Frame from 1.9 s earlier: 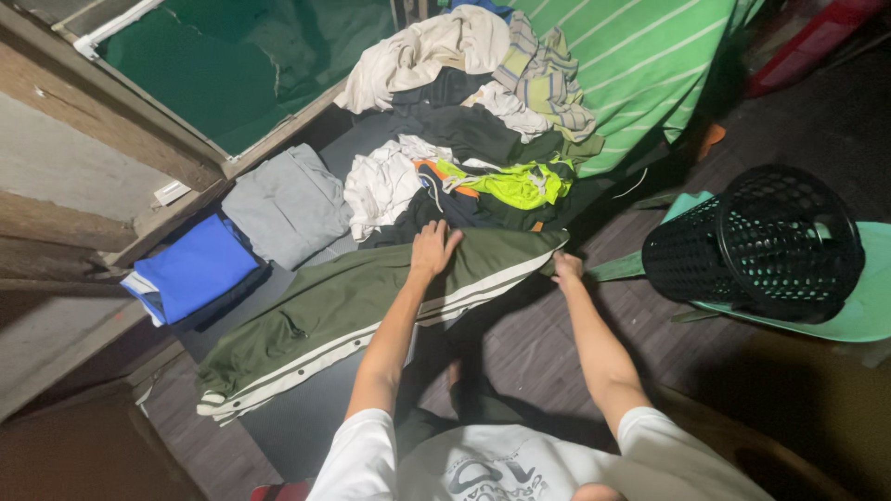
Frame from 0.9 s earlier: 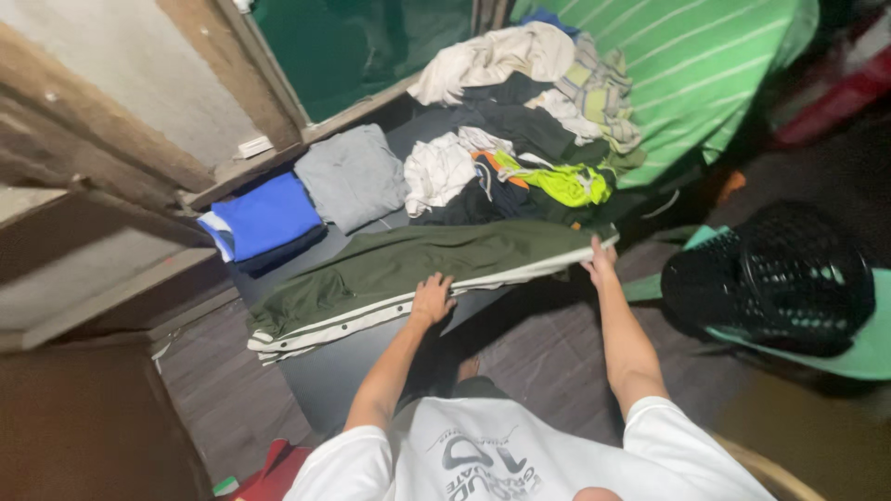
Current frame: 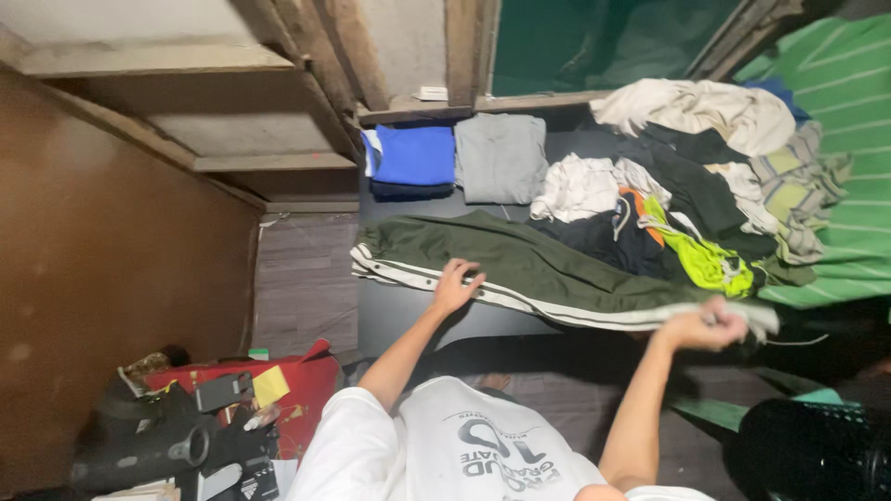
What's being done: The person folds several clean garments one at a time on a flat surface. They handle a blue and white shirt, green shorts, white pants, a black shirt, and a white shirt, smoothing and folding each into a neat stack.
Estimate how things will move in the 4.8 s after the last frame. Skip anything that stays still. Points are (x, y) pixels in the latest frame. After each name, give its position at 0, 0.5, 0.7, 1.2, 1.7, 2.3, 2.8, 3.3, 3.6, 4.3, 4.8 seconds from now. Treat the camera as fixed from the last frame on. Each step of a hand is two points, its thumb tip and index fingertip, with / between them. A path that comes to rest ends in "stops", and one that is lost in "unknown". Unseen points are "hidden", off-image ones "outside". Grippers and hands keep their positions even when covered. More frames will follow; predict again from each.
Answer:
olive green pants with white stripes: (536, 278) (433, 261) (431, 257) (438, 261) (442, 259) (454, 259) (456, 264) (422, 271) (419, 282) (408, 283) (412, 285)
left hand: (482, 276)/(476, 262) (343, 250)/(375, 240) (324, 260)/(357, 251) (367, 272)/(341, 265) (367, 278)/(366, 271) (418, 219)/(414, 216) (438, 271)/(425, 237) (429, 266)/(447, 257) (358, 282)/(380, 284) (351, 267)/(330, 271) (375, 258)/(374, 265)
right hand: (724, 303)/(736, 306) (402, 298)/(405, 289) (474, 272)/(496, 259) (508, 290)/(527, 274) (519, 301)/(519, 297) (520, 230)/(525, 226) (525, 273)/(541, 281) (445, 259)/(456, 259) (411, 249)/(419, 239) (437, 272)/(452, 274) (421, 270)/(425, 274)

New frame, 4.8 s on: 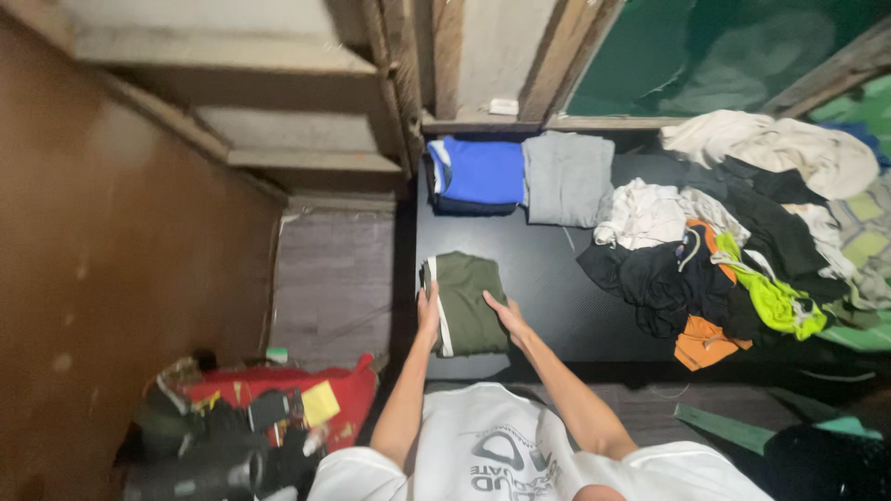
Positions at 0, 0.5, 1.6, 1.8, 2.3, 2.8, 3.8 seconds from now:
olive green pants with white stripes: (466, 302) (563, 193) (584, 166) (576, 167) stops
off-white pants: (773, 146) (773, 146) (773, 146) (787, 139) (780, 192) (715, 226) (633, 255)
left hand: (436, 276)/(428, 280) (525, 160)/(527, 165) (600, 156)/(575, 112) (641, 164)/(625, 132) (742, 170)/(753, 192) (732, 201)/(739, 210) (560, 196)/(544, 193)
right hand: (485, 291)/(482, 293) (603, 180)/(602, 178) (748, 135)/(778, 111) (846, 114)/(855, 112) outside (792, 395)/(772, 349) (796, 271)/(804, 252)

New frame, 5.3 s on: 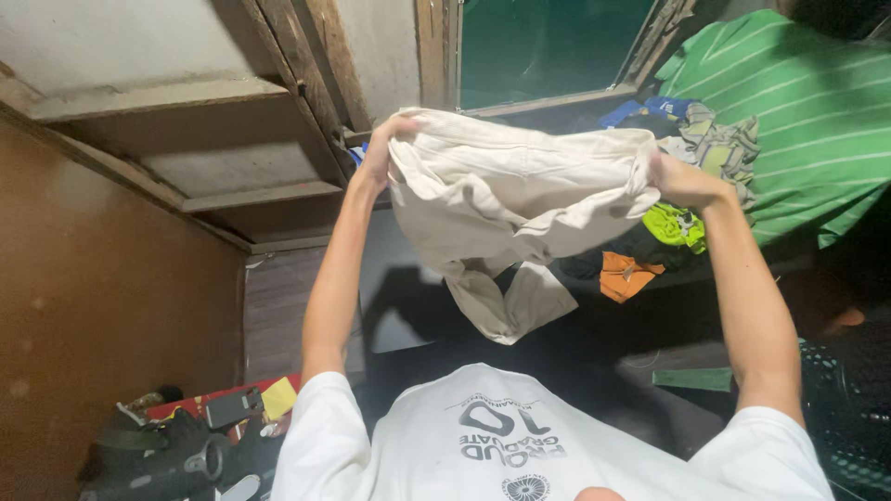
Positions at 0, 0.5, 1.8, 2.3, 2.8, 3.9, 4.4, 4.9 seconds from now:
off-white pants: (512, 202) (584, 163) (546, 312) (460, 196) (453, 196) (459, 209) (458, 215) (463, 226)
left hand: (410, 130)/(422, 121) (440, 112)/(464, 87) (339, 221)/(360, 217) (369, 158)/(359, 164) (429, 335)/(413, 329) (450, 338)/(428, 347) (451, 340)/(441, 350) (415, 368)/(426, 371)
right hand: (645, 177)/(617, 159) (768, 110)/(752, 101) (707, 233)/(699, 220) (523, 133)/(544, 119) (535, 310)/(573, 288) (551, 325)/(564, 328) stops

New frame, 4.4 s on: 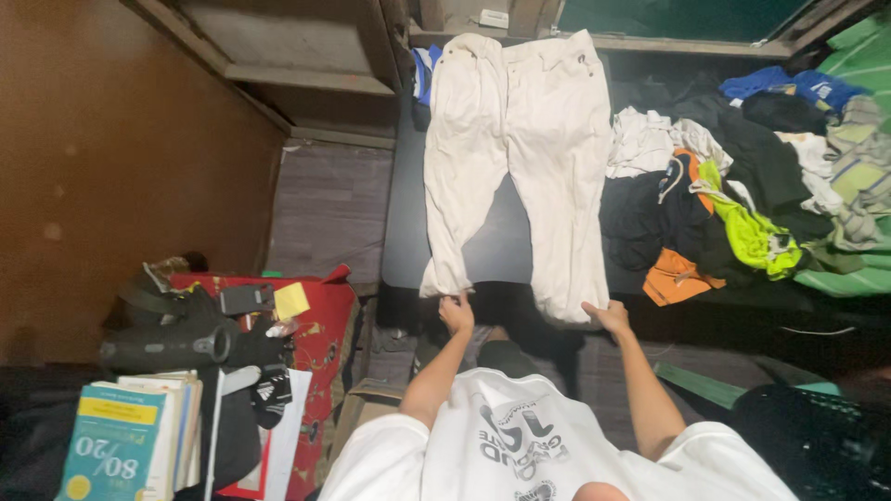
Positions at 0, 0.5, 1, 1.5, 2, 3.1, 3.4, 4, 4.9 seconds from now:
off-white pants: (512, 156) (515, 171) (512, 161) (554, 169) (526, 152) (473, 166) (474, 171) (516, 194) (552, 220)
left hand: (469, 286)/(456, 293) (426, 306)/(436, 309) (408, 285)/(387, 272) (594, 78)/(593, 62) (629, 45)/(611, 43) (483, 61)/(460, 48) (482, 46)/(467, 39) (363, 117)/(353, 109) (472, 178)/(465, 150)
right hand: (576, 301)/(590, 304) (578, 304)/(592, 304) (578, 302)/(595, 301) (594, 317)/(613, 293) (557, 329)/(562, 305) (457, 285)/(466, 277) (455, 293)/(467, 283) (670, 287)/(671, 280) (756, 262)/(791, 263)

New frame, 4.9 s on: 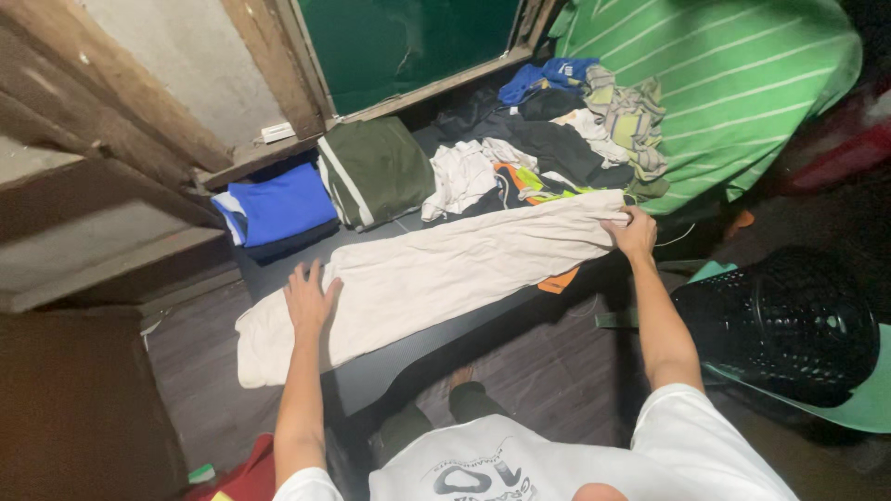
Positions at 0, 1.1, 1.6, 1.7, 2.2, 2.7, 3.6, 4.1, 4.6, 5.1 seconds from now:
off-white pants: (432, 276) (440, 269) (326, 319) (347, 305) (338, 305) (337, 311) (377, 307) (338, 319) (335, 328) (324, 345)
left hand: (339, 283)/(317, 263) (382, 302)/(359, 277) (328, 278)/(354, 259) (285, 295)/(316, 274) (274, 359)/(240, 345) (264, 352)/(235, 368) (425, 327)/(408, 300) (292, 384)/(322, 352) (312, 373)/(309, 381) (270, 383)/(266, 390)
right hand: (599, 219)/(621, 205) (608, 184)/(629, 178) (363, 224)/(367, 195) (288, 266)/(293, 237) (405, 288)/(425, 268) (423, 298)/(429, 306) (439, 289)/(446, 283) (316, 362)/(312, 350) (368, 320)/(378, 293) (318, 311)/(332, 301)

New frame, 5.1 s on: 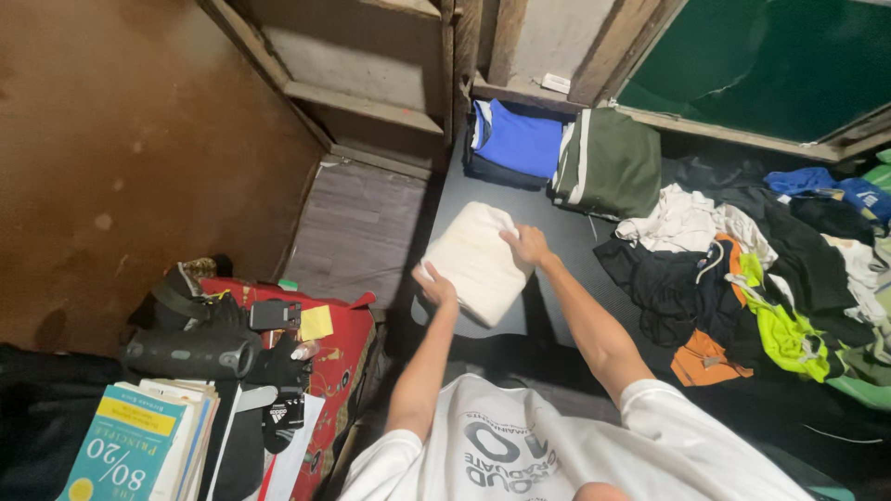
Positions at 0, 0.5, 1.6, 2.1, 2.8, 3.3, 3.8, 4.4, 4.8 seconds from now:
off-white pants: (477, 262) (483, 250) (680, 140) (692, 145) (660, 137) stops
dark gray shirt: (794, 248) (794, 248) (794, 248) (794, 248) (778, 261) (737, 231) (620, 244) (679, 200) (576, 209)
left hand: (427, 256)/(416, 258) (453, 237)/(434, 238) (658, 109)/(634, 91) (710, 176)/(702, 116) (859, 207)/(867, 252) (802, 170)/(819, 200) (602, 132)/(594, 139) (612, 185)/(640, 154) (674, 167)/(693, 142)
right hand: (499, 234)/(509, 235) (512, 236)/(516, 238) (711, 149)/(712, 162) (845, 218)/(881, 211) outside/(875, 343) (759, 332)/(773, 329) (750, 282)/(755, 276) (807, 251)/(817, 264) (670, 251)/(694, 217)

